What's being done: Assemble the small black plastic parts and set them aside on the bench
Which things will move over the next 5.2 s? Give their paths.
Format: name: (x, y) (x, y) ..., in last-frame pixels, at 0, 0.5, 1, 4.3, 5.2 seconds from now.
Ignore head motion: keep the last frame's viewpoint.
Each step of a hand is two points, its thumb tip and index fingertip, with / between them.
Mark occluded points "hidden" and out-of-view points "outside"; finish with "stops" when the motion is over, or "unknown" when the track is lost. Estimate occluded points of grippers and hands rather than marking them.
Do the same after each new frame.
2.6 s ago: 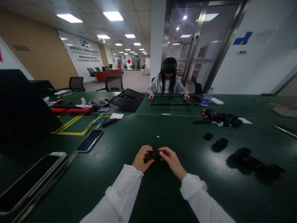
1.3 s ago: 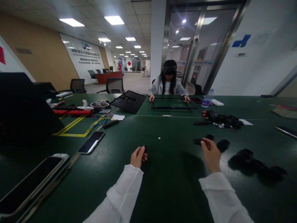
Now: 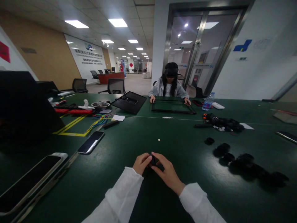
small black plastic part: (153, 161) (208, 147) (223, 158) hidden hidden
black plastic housing: (222, 150) (222, 150) (222, 150) hidden (148, 154)
left hand: (152, 157)/(153, 162) (150, 154)/(152, 158) (150, 154)/(152, 157) (149, 153)/(151, 156) (153, 160)/(151, 148)
right hand: (155, 168)/(152, 154) (206, 148)/(208, 143) (220, 157)/(220, 156) unknown

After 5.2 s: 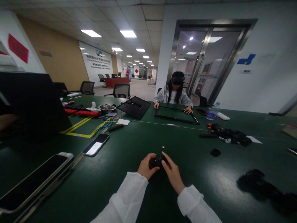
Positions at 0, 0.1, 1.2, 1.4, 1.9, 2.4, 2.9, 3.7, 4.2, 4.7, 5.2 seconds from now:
left hand: (158, 168)/(156, 155) (157, 165)/(156, 154) (157, 166)/(158, 156) (158, 162)/(158, 162) (156, 160)/(156, 160) (157, 167)/(159, 154) (157, 162)/(156, 157) (158, 163)/(156, 161) (159, 165)/(159, 158) (158, 168)/(159, 154) (158, 166)/(158, 155)
right hand: (164, 161)/(163, 153) (166, 160)/(164, 154) (167, 160)/(164, 156) (167, 160)/(164, 157) (163, 165)/(162, 160) (167, 161)/(164, 158) stops

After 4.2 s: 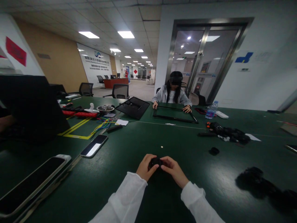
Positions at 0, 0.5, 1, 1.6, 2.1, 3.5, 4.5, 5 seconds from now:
left hand: (157, 165)/(157, 158) (156, 168)/(157, 154) (156, 166)/(156, 155) (157, 167)/(156, 160) (154, 161)/(154, 168) (158, 168)/(157, 156) (155, 161)/(155, 170) (158, 168)/(155, 161)
right hand: (162, 166)/(161, 161) (164, 163)/(162, 159) (165, 163)/(162, 160) (165, 162)/(162, 159) (164, 165)/(161, 161) (166, 159)/(163, 159) (164, 163)/(161, 162) (166, 159)/(163, 159)

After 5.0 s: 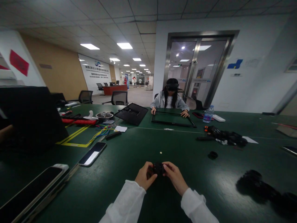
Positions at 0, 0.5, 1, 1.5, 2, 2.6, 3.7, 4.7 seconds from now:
left hand: (156, 174)/(154, 168) (155, 170)/(154, 166) (155, 169)/(153, 169) (155, 172)/(154, 165) (155, 173)/(155, 161) (155, 175)/(155, 161) (155, 172)/(153, 172) (153, 169)/(155, 164)

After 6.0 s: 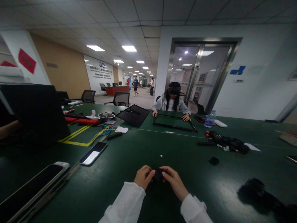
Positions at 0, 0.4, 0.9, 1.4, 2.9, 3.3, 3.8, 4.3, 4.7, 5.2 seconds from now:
left hand: (153, 170)/(153, 176) (155, 173)/(153, 172) (154, 173)/(152, 168) (155, 178)/(155, 165) (154, 174)/(153, 168) (155, 177)/(156, 166) (154, 173)/(153, 178) (155, 176)/(154, 166) (154, 173)/(155, 167) (154, 178)/(155, 167)

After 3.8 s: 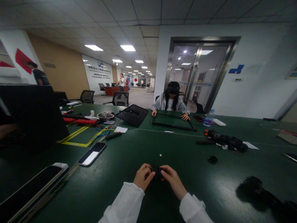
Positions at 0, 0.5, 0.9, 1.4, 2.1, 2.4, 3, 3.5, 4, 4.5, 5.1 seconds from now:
left hand: (154, 172)/(152, 177) (154, 175)/(153, 166) (153, 173)/(154, 167) (154, 177)/(154, 166) (153, 171)/(153, 179) (155, 174)/(153, 176) (156, 177)/(154, 168) (152, 170)/(152, 177) (155, 176)/(155, 166) stops

